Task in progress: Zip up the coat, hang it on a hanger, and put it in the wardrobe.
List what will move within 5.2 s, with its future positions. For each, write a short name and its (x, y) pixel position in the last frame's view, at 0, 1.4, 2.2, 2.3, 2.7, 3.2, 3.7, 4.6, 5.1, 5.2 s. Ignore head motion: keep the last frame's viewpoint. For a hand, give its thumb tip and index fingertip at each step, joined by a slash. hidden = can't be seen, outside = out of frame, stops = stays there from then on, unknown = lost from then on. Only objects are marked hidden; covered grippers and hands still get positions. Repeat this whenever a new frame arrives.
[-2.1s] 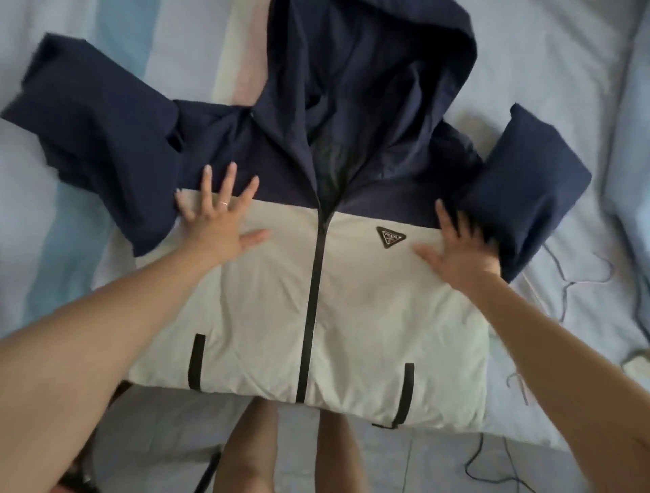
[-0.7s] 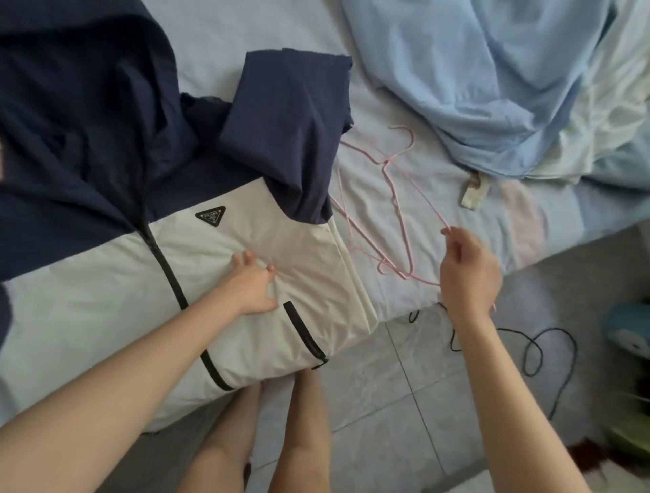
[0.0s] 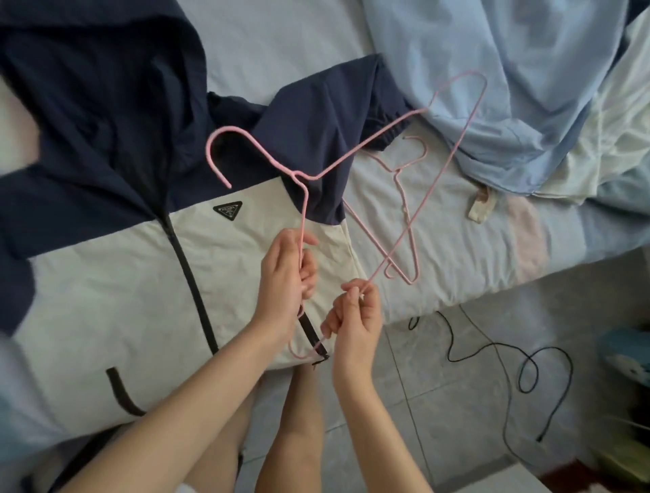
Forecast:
navy and white hooded jacket: (173, 239) (165, 222) (165, 228) (171, 228) (155, 221) (169, 225) (123, 235) hidden hidden hidden
pink wire hanger: (350, 193) outside (74, 94) (94, 109) (58, 92) (72, 123) outside hidden hidden hidden
left hand: (294, 233)/(318, 247) (56, 133)/(28, 117) (2, 160)/outside (3, 168)/outside (48, 132)/(17, 126) (14, 191)/(4, 174) outside unknown
right hand: (353, 289)/(343, 292) outside/(61, 16) (115, 77)/(139, 88) (140, 99)/(160, 103) (65, 95)/(107, 117) (106, 129)/(114, 145) outside unknown

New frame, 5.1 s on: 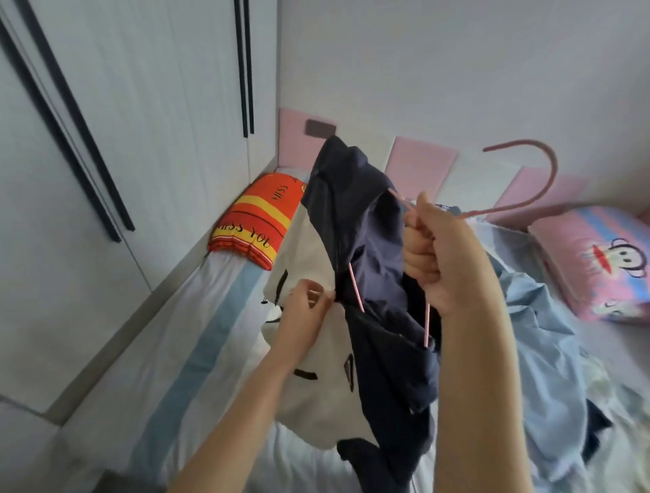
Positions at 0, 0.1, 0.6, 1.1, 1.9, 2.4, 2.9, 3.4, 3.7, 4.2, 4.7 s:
navy and white hooded jacket: (345, 320) (356, 326) (399, 364) (392, 388) (379, 379) (378, 374) (401, 381) (392, 385) (368, 388) (366, 389) (412, 369)
pink wire hanger: (416, 239) (419, 244) (469, 287) (450, 307) (424, 289) (431, 279) (475, 285) (477, 275) (455, 274) (452, 281) (477, 269)
left hand: (335, 290)/(323, 293) (341, 292)/(332, 295) (372, 321)/(367, 333) (375, 302)/(364, 312) (379, 306)/(392, 309) (391, 294)/(381, 286) (405, 310)/(390, 300) (387, 312)/(369, 299) (365, 310)/(360, 298) (288, 400)/(305, 381) (332, 237)/(326, 234)
right hand: (417, 194)/(424, 226) (418, 208)/(422, 232) (479, 247)/(488, 274) (437, 282)/(428, 279) (379, 310)/(389, 306) (388, 291)/(402, 294) (419, 296)/(446, 305) (426, 306)/(455, 303) (414, 282)/(434, 293) (433, 262)/(425, 284) (454, 252)/(454, 276)

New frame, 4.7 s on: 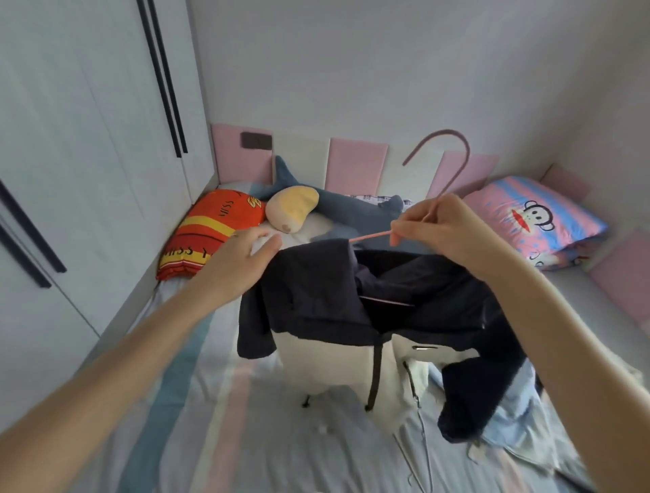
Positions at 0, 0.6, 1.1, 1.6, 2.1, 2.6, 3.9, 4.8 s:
navy and white hooded jacket: (376, 335) (361, 341) (354, 334) (372, 318) (357, 323) (380, 327) (373, 340) (227, 234)
pink wire hanger: (411, 234) (421, 236) (444, 225) (449, 222) (410, 210) (398, 191) (432, 214) (235, 109)
left hand: (282, 232)/(277, 232) (317, 232)/(317, 232) (276, 264)/(250, 201) (236, 210)/(253, 208) (303, 235)/(311, 234) (429, 267)/(423, 270) (302, 213)/(310, 204) (127, 171)/(128, 142)
right hand: (390, 224)/(394, 244) (404, 224)/(398, 239) (431, 203)/(430, 222) (431, 220)/(434, 237) (401, 197)/(405, 203) (382, 180)/(386, 194) (404, 207)/(420, 227) (209, 46)/(228, 112)

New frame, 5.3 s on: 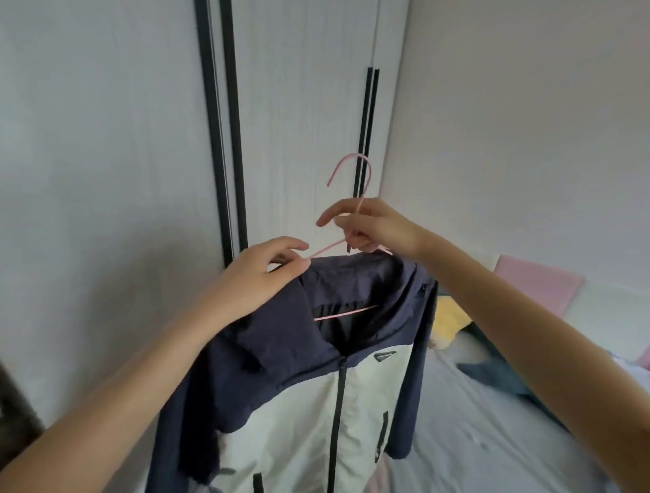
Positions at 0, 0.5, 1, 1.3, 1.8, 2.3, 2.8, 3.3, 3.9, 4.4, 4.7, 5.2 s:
navy and white hooded jacket: (325, 376) (320, 354) (315, 322) (312, 323) (341, 299) (391, 275) (398, 256) (382, 268) (387, 276) (394, 283) (380, 291) (349, 305)
pink wire hanger: (347, 244) (304, 244) (261, 230) (264, 229) (317, 207) (369, 192) (381, 183) (372, 186) (374, 184) (370, 197) (342, 208) (318, 209)
grey wardrobe door with black handle: (279, 142) (279, 142) (299, 130) (304, 135) (349, 136) (394, 129) (391, 129) (441, 136) stops
grey wardrobe door with black handle: (112, 193) (112, 193) (112, 193) (112, 193) (112, 193) (112, 193) (112, 193) (112, 193) (163, 184) (220, 191) (269, 225) (258, 242)
left hand: (307, 263)/(314, 249) (309, 236)/(278, 259) (261, 221)/(241, 253) (257, 220)/(247, 254) (320, 197)/(295, 224) (372, 184)/(353, 205) (386, 177)/(366, 196) (381, 178)/(360, 197) (249, 218)/(232, 212) (304, 257)/(279, 246) (314, 292)/(312, 305) (304, 293)/(278, 311)
right hand: (337, 217)/(325, 228) (316, 211)/(304, 205) (241, 190)/(241, 183) (248, 186)/(251, 187) (321, 198)/(321, 199) (403, 191)/(401, 195) (420, 183)/(422, 184) (389, 211)/(384, 207) (388, 189)/(407, 204) (386, 199)/(399, 214) (358, 206)/(369, 218) (334, 212)/(351, 227)

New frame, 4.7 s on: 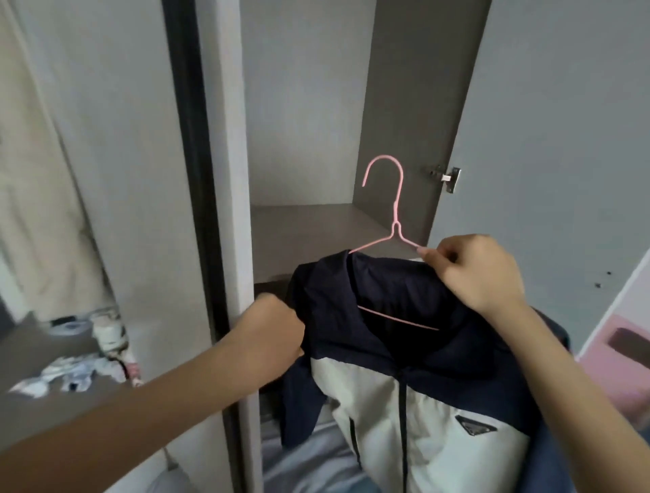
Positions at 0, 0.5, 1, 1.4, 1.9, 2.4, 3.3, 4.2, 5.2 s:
navy and white hooded jacket: (406, 381) (338, 357) (356, 344) (367, 344) (414, 270) (441, 276) (327, 88) (349, 46) (366, 65)
pink wire hanger: (395, 239) (353, 230) (376, 236) (367, 245) (400, 213) (435, 194) outside outside outside
grey wardrobe door with black handle: (142, 213) (37, 220) stops
left hand: (305, 331)/(276, 344) (257, 323)/(231, 329) (282, 253)/(278, 253) (267, 257)/(290, 240) (279, 195)/(295, 193) (312, 200)/(311, 172) outside/(351, 18) outside (304, 6)/outside
right hand: (420, 242)/(440, 267) (375, 240)/(398, 269) (393, 251)/(420, 277) (386, 259)/(424, 287) (419, 232)/(456, 261) (453, 211)/(477, 242) (414, 38)/(427, 37) outside outside

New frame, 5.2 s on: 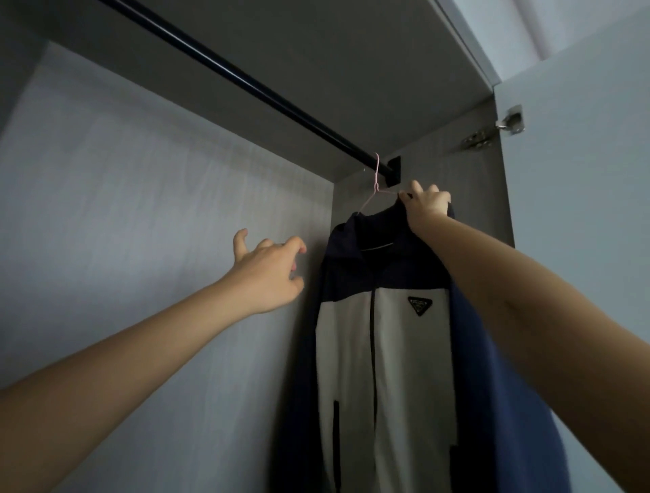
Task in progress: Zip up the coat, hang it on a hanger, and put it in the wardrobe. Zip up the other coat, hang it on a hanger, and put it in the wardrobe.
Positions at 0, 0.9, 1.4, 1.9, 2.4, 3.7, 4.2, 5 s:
navy and white hooded jacket: (386, 346) outside outside outside outside hidden hidden hidden
left hand: (299, 270)/(305, 247) outside unknown
right hand: (417, 214)/(412, 191) outside outside unknown

